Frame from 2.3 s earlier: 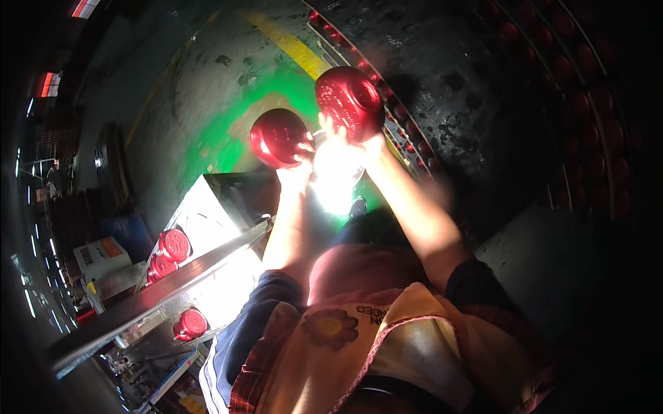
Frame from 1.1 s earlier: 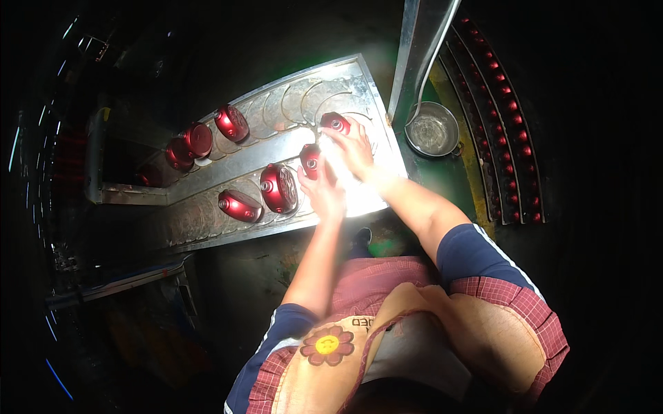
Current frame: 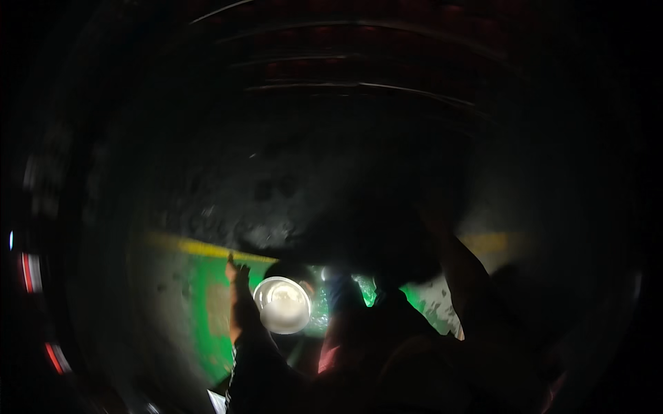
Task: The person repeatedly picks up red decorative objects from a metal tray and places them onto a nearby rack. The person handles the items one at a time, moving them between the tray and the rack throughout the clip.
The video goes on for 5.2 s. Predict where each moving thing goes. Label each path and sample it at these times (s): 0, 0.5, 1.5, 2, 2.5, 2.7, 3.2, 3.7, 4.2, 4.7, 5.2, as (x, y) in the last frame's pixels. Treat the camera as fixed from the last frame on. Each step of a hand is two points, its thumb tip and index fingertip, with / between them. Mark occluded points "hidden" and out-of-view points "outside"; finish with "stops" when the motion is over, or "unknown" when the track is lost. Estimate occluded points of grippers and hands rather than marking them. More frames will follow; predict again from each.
large black board: (331, 181) (336, 186) (541, 302) (547, 265) (491, 289) (484, 286) (485, 277) (463, 254) (463, 254) hidden hidden
red round bottle: hidden hidden hidden hidden hidden hidden hidden hidden (270, 158) (270, 156) (226, 219)
red round bottle: hidden hidden hidden hidden hidden hidden hidden hidden (281, 158) (289, 155) (253, 180)
left hand: (229, 255)/(231, 257) (254, 196)/(255, 201) (456, 240)/(450, 244) (462, 212)/(462, 219) (435, 163)/(431, 154) (426, 156)/(418, 148) (426, 200)/(433, 192) (376, 201)/(379, 190) (275, 167)/(272, 158) (278, 162)/(273, 154) (215, 226)/(219, 219)
right hand: (412, 198)/(424, 185) (421, 177)/(423, 183) (577, 351)/(573, 353) (546, 372)/(544, 376) (444, 350)/(440, 349) (438, 345)/(440, 342) (441, 369)/(443, 365) (414, 319)/(416, 322) (288, 179)/(285, 167) (290, 162)/(292, 152) (259, 171)/(256, 173)

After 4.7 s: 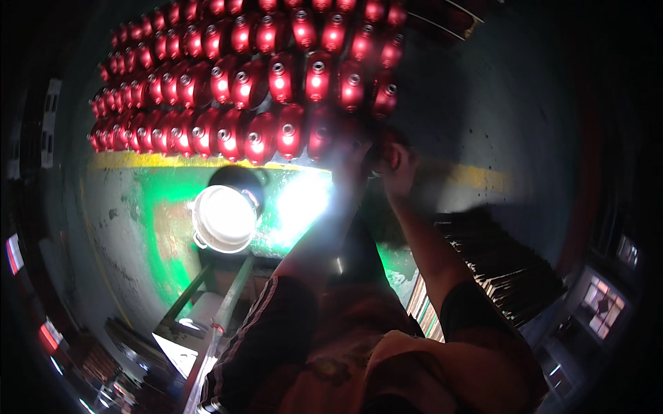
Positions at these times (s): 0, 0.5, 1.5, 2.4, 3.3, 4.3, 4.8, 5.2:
red round bottle: (352, 140) (237, 285) (177, 337) (200, 403) hidden hidden hidden hidden
red round bottle: (388, 150) (321, 227) (163, 311) outside hidden hidden hidden hidden
red round bottle: (289, 132) (289, 132) (289, 132) (289, 132) (289, 132) (199, 257) (140, 286) (205, 340)
red round bottle: (319, 135) (319, 135) (319, 135) (319, 135) (319, 135) (294, 199) (147, 245) (208, 315)
left hand: (365, 159)/(360, 140) (217, 303)/(218, 276) (171, 347)/(165, 336) (200, 401)/(193, 406) (267, 322)/(251, 316) (184, 269)/(192, 242) (146, 287)/(149, 267) (193, 348)/(192, 331)
right hand: (384, 164)/(397, 145) (348, 215)/(325, 198) (158, 306)/(147, 313) outside (336, 238)/(338, 219) (321, 180)/(294, 169) (162, 228)/(142, 231) (217, 298)/(191, 289)

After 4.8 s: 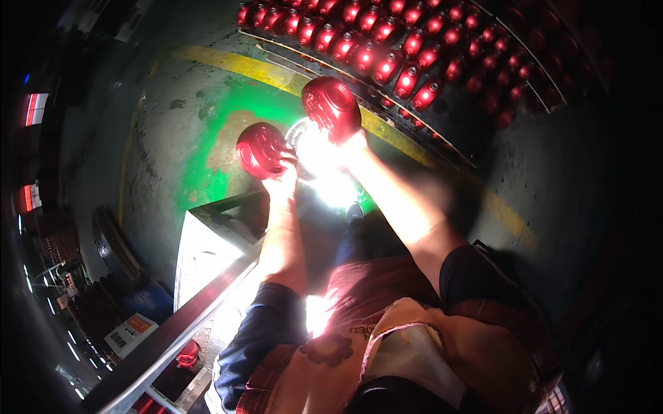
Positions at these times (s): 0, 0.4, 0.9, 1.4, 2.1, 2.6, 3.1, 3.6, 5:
red round bottle: (261, 151) (302, 231) (189, 334) (186, 348) hidden hidden hidden hidden hidden
red round bottle: (331, 109) (383, 168) (194, 325) (187, 329) hidden hidden hidden hidden hidden
red round bottle: (426, 95) (426, 95) hidden hidden (413, 97) (393, 127) (270, 144) (304, 245) hidden
red round bottle: (504, 118) hidden hidden hidden (497, 120) (494, 149) (330, 103) (366, 164) hidden
left hand: (260, 159)/(279, 143) (271, 238)/(280, 221) (198, 326)/(180, 329) (215, 333)/(203, 329) (419, 116)/(429, 95) (384, 126)/(370, 111) (265, 151)/(288, 134) (283, 255)/(279, 234) (389, 193)/(390, 174)
right hand: (351, 106)/(326, 100) (404, 155)/(370, 148) (210, 317)/(190, 313) (239, 333)/(222, 332) (486, 116)/(497, 108) (512, 150)/(511, 138) (357, 94)/(331, 86) (387, 152)/(358, 138) (468, 158)/(477, 141)

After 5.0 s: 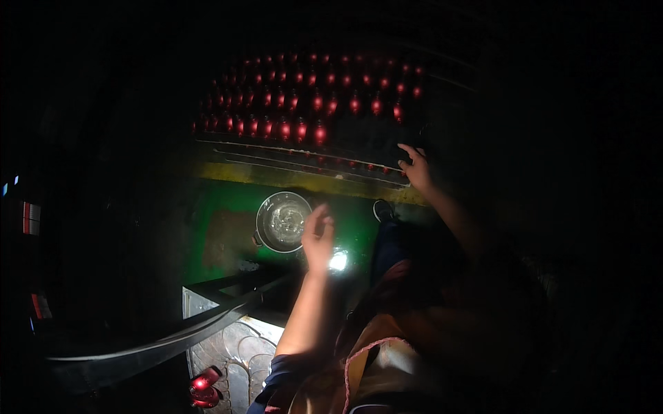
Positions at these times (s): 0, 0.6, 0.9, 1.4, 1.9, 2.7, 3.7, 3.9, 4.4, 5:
red round bottle: (355, 103) (348, 107) (312, 160) (222, 220) (285, 357) (245, 409) hidden hidden hidden hidden
red round bottle: (398, 111) (402, 121) (385, 138) (258, 161) (300, 270) (244, 380) hidden hidden hidden hidden
red round bottle: (320, 132) (320, 132) (320, 132) (320, 132) (320, 132) (320, 132) (307, 159) (278, 195) (213, 224) (274, 399)
red round bottle: (377, 106) (377, 106) (377, 106) (377, 106) (377, 106) (377, 106) (371, 125) (327, 145) (246, 172) (293, 326)
left hand: (331, 223)/(325, 207) (358, 121)/(354, 107) (300, 172)/(292, 167) (219, 230)/(232, 208) (275, 361)/(263, 355) (260, 391)/(245, 392) (301, 169)/(291, 162) (267, 206)/(275, 199) (218, 231)/(226, 211) (269, 398)/(257, 395)
right hand: (397, 165)/(397, 146) (402, 124)/(407, 116) (401, 132)/(392, 132) (269, 150)/(247, 162) (304, 253)/(286, 235) (274, 363)/(251, 362) (383, 120)/(381, 114) (343, 134)/(325, 133) (264, 166)/(242, 178) (294, 316)/(273, 298)

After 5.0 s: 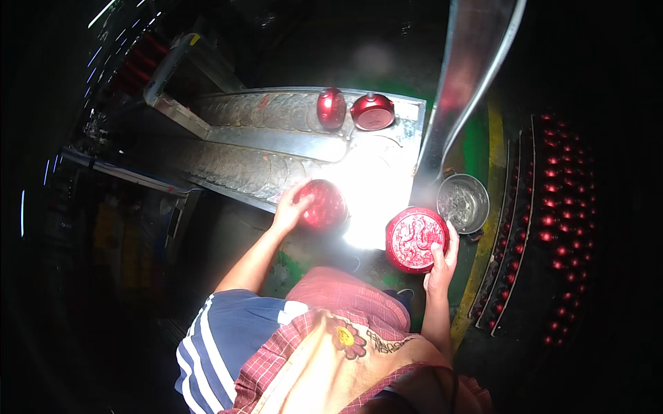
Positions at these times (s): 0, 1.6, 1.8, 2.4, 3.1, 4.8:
red round bottle: hidden (557, 262) (552, 260) (502, 168) (461, 225) hidden
red round bottle: hidden (538, 345) (532, 349) (549, 205) (517, 253) hidden
left hand: (317, 195)/(315, 179) (544, 269)/(554, 270) (543, 261)/(550, 253) (494, 171)/(508, 180) (449, 203)/(451, 199) (551, 257)/(563, 252)
right hand: (434, 244)/(448, 222) (543, 340)/(546, 345) (534, 356)/(537, 357) (547, 213)/(543, 193) (525, 258)/(514, 237) (548, 326)/(557, 330)

